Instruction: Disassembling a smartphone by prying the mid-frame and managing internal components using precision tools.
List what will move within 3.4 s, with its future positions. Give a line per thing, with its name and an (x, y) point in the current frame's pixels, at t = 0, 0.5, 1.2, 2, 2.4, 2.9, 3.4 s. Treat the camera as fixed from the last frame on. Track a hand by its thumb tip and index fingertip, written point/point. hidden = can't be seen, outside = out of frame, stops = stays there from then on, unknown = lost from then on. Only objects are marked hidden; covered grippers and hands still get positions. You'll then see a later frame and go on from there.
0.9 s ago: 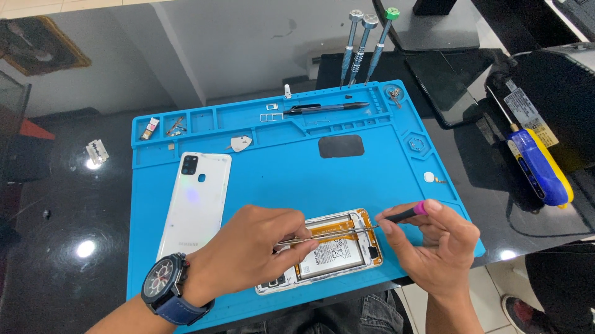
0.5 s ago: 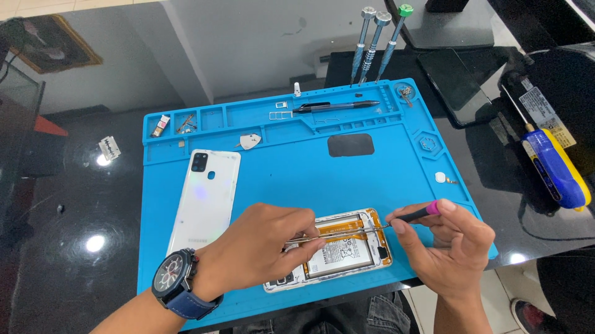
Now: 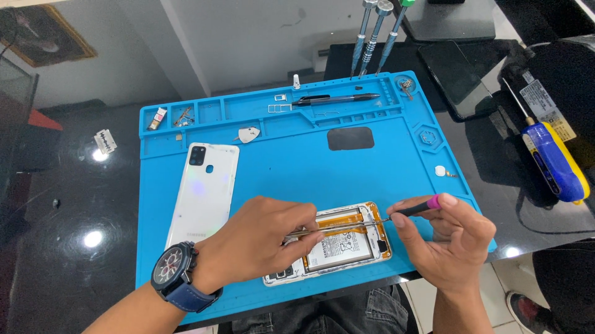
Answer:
metal tweezers: (325, 229) (328, 233) (342, 228) (354, 228) (356, 228) (349, 229) (355, 227)
left hand: (321, 237)/(308, 238) (324, 246)/(310, 238) (336, 250)/(322, 242) (348, 250)/(331, 242) (346, 246)/(327, 244) (343, 248)/(331, 239) (347, 254)/(333, 236)

